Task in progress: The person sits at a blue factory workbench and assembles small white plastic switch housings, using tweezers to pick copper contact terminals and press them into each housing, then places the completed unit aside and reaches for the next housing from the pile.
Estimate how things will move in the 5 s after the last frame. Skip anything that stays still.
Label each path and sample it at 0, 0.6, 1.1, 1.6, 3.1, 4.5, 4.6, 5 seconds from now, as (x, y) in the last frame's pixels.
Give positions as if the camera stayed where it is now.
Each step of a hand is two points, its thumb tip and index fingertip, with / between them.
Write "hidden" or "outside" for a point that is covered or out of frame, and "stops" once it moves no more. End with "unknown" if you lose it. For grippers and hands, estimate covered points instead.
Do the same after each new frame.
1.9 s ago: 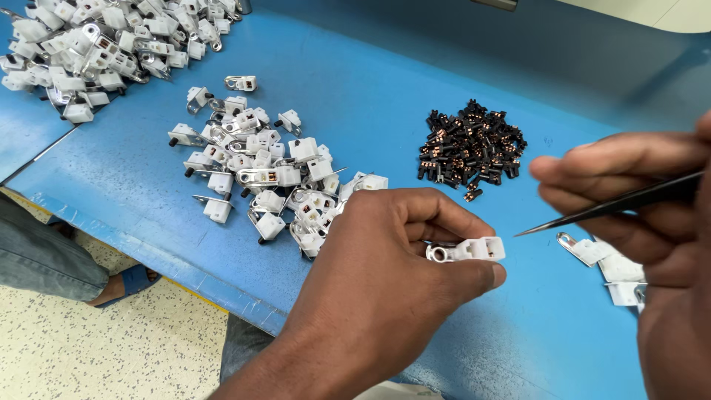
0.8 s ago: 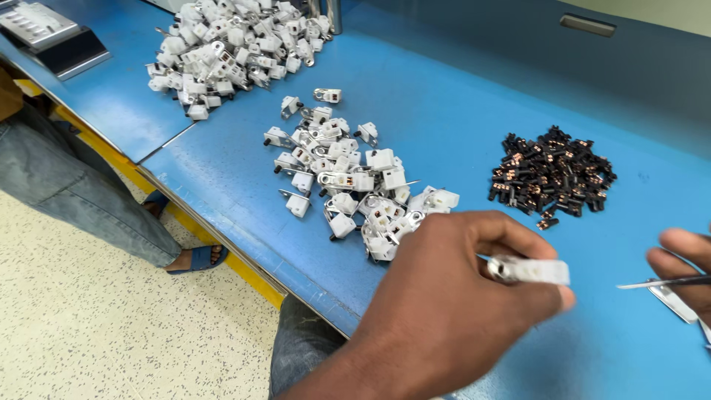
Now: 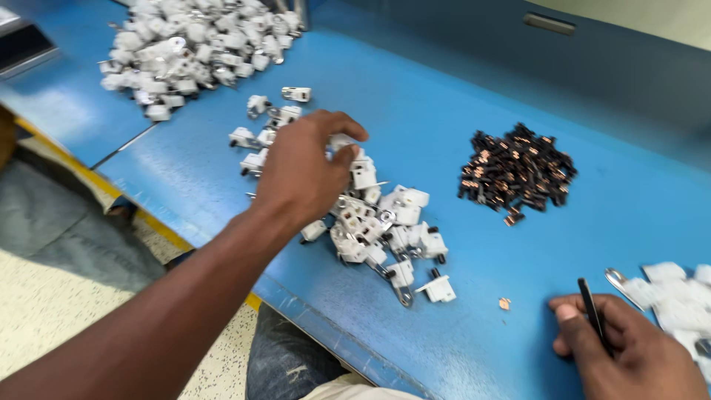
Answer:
black tweezers: (593, 317) (554, 311) (575, 317) (574, 320) (577, 309) (576, 309) (576, 309) (580, 302)
white switch housing with metal tab: (343, 146) (350, 159) stops
small copper contact: (504, 303) (506, 302) (532, 307) (531, 301) hidden hidden hidden hidden
left hand: (352, 153)/(362, 136) (413, 225)/(427, 205) (375, 249)/(359, 207) (380, 258)/(351, 207) (381, 280)/(344, 206) (373, 285)/(348, 212) (373, 285)/(348, 212) (355, 282)/(318, 183)
right hand: (563, 308)/(567, 309) (504, 321)/(518, 304) (525, 312)/(544, 297) (531, 307)/(547, 296) (533, 294)/(552, 289) (534, 296)/(552, 290) (534, 296)/(550, 290) (540, 293)/(552, 291)

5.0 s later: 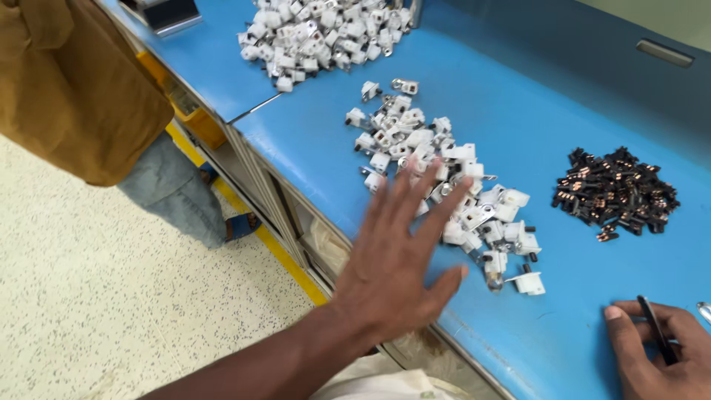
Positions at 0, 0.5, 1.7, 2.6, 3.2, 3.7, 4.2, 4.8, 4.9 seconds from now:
black tweezers: (657, 330) (660, 316) (633, 316) (633, 316) (634, 321) (643, 340) (628, 333) (637, 341) (637, 340)
left hand: (461, 259)/(452, 166) (299, 110)/(265, 47) (436, 358)/(421, 248) (438, 346)/(421, 246) (439, 351)/(426, 243) (421, 324)/(407, 265) (672, 278)/(662, 262) (584, 216)/(585, 203) (552, 191)/(555, 178)
right hand: (613, 313)/(626, 315) (622, 311)/(637, 314) (605, 321)/(611, 318) (605, 326)/(610, 321) (607, 332)/(610, 327) (603, 337)/(612, 317) (601, 335)/(614, 319) (603, 327)/(614, 319) (603, 327)/(612, 318)

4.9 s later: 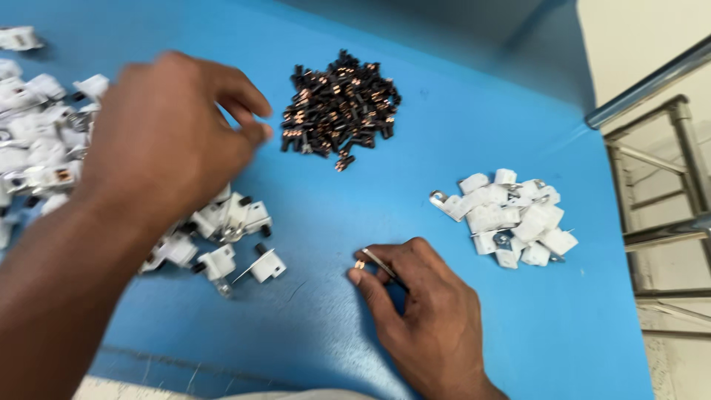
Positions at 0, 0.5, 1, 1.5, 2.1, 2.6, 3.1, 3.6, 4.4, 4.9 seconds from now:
black tweezers: (384, 269) (390, 275) (390, 276) (390, 238) (390, 190) (373, 147) (456, 168) (453, 193) (516, 102) (486, 168)
white switch housing with metal tab: (452, 206) (452, 206) (452, 206) (450, 206) (304, 250) (318, 239) (319, 228) (309, 210) (350, 211) (343, 239)
black plunger with copper contact: (344, 162) (344, 162) (344, 162) (344, 162) (344, 162) (347, 156) (379, 172) (343, 183) (372, 204) (366, 233)
left hand: (261, 139)/(263, 119) (292, 174)/(304, 156) (335, 172)/(336, 155) (347, 179)/(348, 163) (306, 268)/(307, 251) (330, 261)/(331, 250) (338, 248)/(336, 239) (332, 219)/(320, 201) (366, 236)/(355, 220) (362, 266)/(350, 257)
right hand: (353, 274)/(362, 256) (359, 267)/(366, 245) (360, 266)/(368, 248) (428, 222)/(446, 191) (350, 214)/(350, 198) (349, 170)/(357, 158) (389, 179)/(391, 171) (361, 211)/(378, 195) (501, 89)/(488, 79) (431, 168)/(437, 159)

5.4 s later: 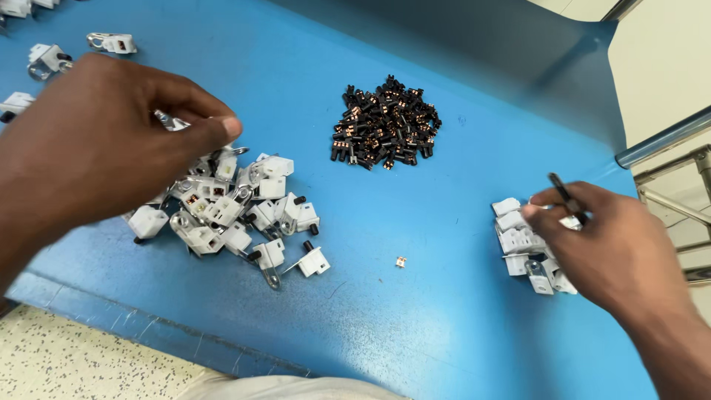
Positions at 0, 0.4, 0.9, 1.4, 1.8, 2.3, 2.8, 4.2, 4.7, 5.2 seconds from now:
black tweezers: (570, 200) (533, 186) (443, 181) (412, 170) (429, 158) (488, 187) (496, 228) (545, 222) (554, 213) (437, 164)
white switch housing with metal tab: (226, 144) (229, 167) stops
white switch housing with metal tab: (508, 208) (505, 209) (366, 209) (338, 206) (353, 199) (375, 195) (377, 205) (197, 146) (193, 155) (189, 164)
white switch housing with metal tab: hidden hidden hidden hidden hidden hidden hidden (513, 230) (515, 232) (354, 232)
black plunger with copper contact: hidden hidden hidden (390, 179) (389, 172) (390, 184) (374, 199) hidden hidden hidden
left hand: (234, 134)/(219, 131) (226, 124)/(216, 120) (380, 237)/(377, 236) (358, 225)/(359, 226) (375, 218)/(374, 216) (396, 214)/(392, 207) (394, 230)/(385, 216) (231, 156)/(212, 154) (318, 168)/(313, 151) (390, 257)/(371, 243)
right hand: (530, 211)/(546, 216) (503, 213)/(532, 222) (402, 200)/(425, 229) (391, 188)/(399, 176) (396, 177)/(395, 169) (401, 206)/(411, 183) (475, 177)/(453, 183) (518, 243)/(542, 244) (507, 238)/(527, 233) (394, 188)/(404, 180)

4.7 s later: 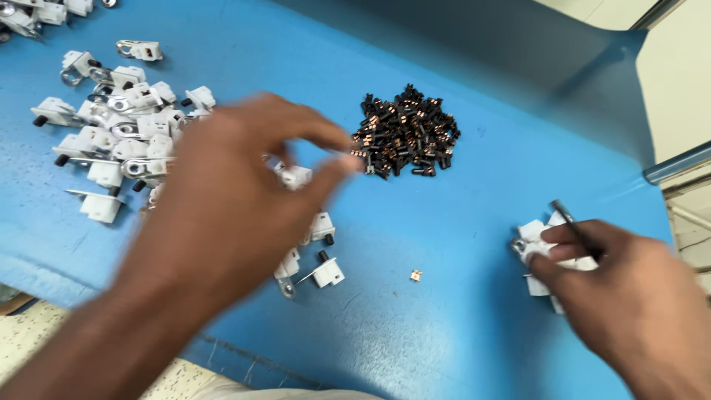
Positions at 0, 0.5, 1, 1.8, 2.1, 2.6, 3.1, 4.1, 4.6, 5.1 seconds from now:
black tweezers: (578, 231) (456, 178) (387, 162) (513, 149) (501, 180) (587, 105) (590, 107) (518, 177) (545, 212) (398, 179)
white switch housing with metal tab: (535, 249) (370, 244) (362, 243) (381, 222) (389, 199) (412, 217) (407, 217) (390, 232) (245, 147) (243, 142)
white switch housing with metal tab: hidden hidden (525, 230) (525, 230) (525, 230) (525, 230) (525, 230) (523, 230) (523, 230) (338, 226)
black plunger with copper contact: hidden hidden hidden (419, 179) (418, 188) (432, 214) (428, 214) hidden hidden hidden
left hand: (336, 180)/(332, 162) (407, 273)/(387, 256) (392, 271)/(375, 268) (415, 245)/(396, 237) (419, 218)/(401, 213) (439, 244)/(421, 232) (435, 242)/(417, 237) (416, 254)/(402, 240) (262, 152)/(229, 131) (362, 239)/(351, 237)
right hand: (527, 255)/(548, 250) (412, 201)/(422, 192) (366, 197)/(387, 182) (443, 188)/(441, 177) (449, 220)/(463, 192) (645, 83)/(611, 90) (570, 105)/(562, 85) (519, 160)/(524, 153) (517, 231)/(542, 230) (375, 196)/(387, 224)

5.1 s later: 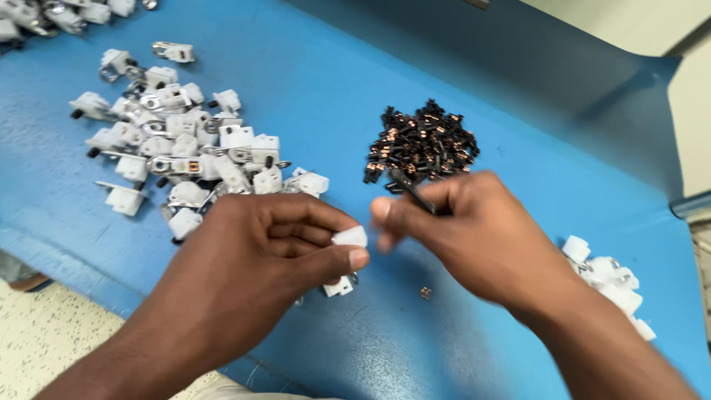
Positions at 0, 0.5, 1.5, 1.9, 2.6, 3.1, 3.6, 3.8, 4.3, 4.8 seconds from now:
black tweezers: (413, 194) (381, 164) (525, 170) (499, 197) (630, 92) (510, 173) (575, 182) (477, 254) (420, 176) (483, 204)
white switch housing with metal tab: (350, 238) (338, 241) (376, 216) (383, 214) (419, 228) (404, 243) (305, 165) (265, 147) (271, 144) (278, 141)
black plunger with copper contact: hidden hidden (402, 184) (395, 206) (414, 219) hidden hidden hidden hidden hidden
left hand: (373, 253)/(362, 249) (349, 257)/(333, 250) (386, 240)/(367, 228) (403, 232)/(392, 230) (425, 253)/(416, 242) (422, 261)/(411, 256) (330, 186)/(320, 180) (267, 149)/(253, 140) (344, 198)/(354, 184) (475, 133)/(477, 131)
right hand: (389, 210)/(399, 239) (370, 192)/(377, 183) (425, 198)/(427, 181) (415, 228)/(423, 198) (633, 70)/(602, 69) (472, 137)/(501, 130) (523, 190)/(512, 194) (445, 261)/(451, 275) (392, 199)/(412, 197) (436, 215)/(452, 211)

